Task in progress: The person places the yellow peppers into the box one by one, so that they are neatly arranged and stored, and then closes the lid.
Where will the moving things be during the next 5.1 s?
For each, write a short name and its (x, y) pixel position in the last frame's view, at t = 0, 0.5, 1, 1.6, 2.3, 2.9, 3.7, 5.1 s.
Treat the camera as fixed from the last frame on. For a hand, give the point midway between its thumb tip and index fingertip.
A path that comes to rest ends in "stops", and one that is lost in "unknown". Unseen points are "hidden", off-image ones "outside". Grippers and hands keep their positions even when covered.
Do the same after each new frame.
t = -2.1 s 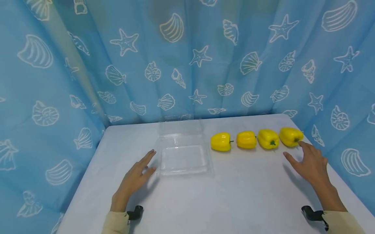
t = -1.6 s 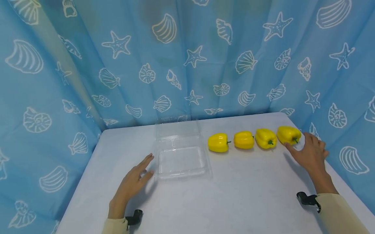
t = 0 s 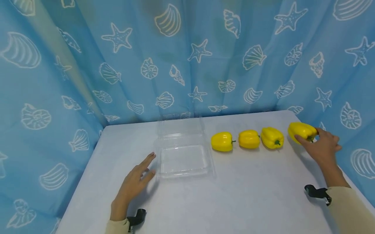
yellow bell pepper: (302, 133) (297, 132) (286, 130) (276, 132) (263, 132) (254, 132) (242, 132) (223, 134)
right hand: (305, 132) (302, 131) (291, 131) (280, 132) (267, 131) (258, 132) (247, 132) (229, 133)

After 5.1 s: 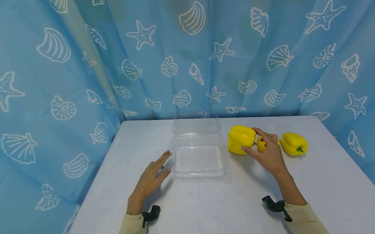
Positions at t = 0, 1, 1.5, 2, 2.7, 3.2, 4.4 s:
yellow bell pepper: (242, 136) (229, 138) (224, 138) (217, 139) (207, 140) (201, 141) (189, 141)
right hand: (248, 136) (235, 138) (230, 138) (224, 138) (214, 139) (208, 139) (197, 140)

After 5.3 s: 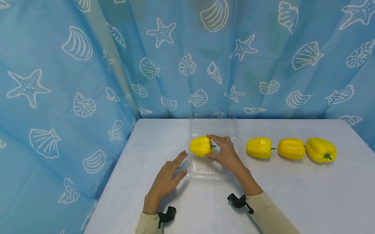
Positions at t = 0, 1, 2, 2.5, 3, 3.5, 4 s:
right hand: (208, 144) (210, 146) (240, 137) (265, 130) (286, 129) (297, 129) (313, 131)

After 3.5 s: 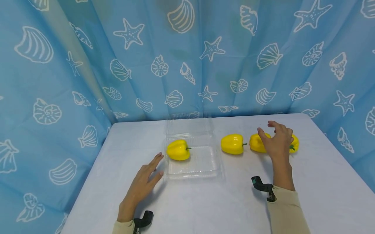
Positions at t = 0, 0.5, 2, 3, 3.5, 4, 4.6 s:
yellow bell pepper: (292, 143) (292, 143) (286, 140) (290, 136) (285, 132) (279, 129) (274, 126)
right hand: (264, 125) (278, 125) (291, 137) (295, 133) (290, 130) (285, 127) (280, 124)

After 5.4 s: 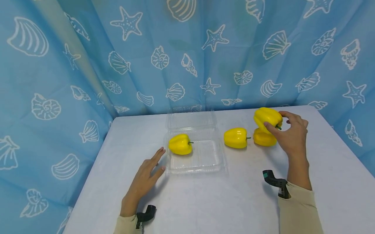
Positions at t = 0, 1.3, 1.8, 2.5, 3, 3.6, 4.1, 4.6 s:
yellow bell pepper: (268, 120) (249, 121) (245, 122) (235, 124) (229, 126) (223, 128) (217, 130) (209, 133)
right hand: (273, 117) (254, 119) (250, 120) (240, 122) (234, 124) (228, 126) (222, 128) (214, 132)

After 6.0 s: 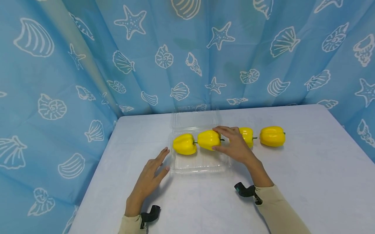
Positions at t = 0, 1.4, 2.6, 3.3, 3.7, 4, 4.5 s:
right hand: (214, 137) (213, 141) (248, 123) (265, 123) (271, 124) (273, 126) (275, 129)

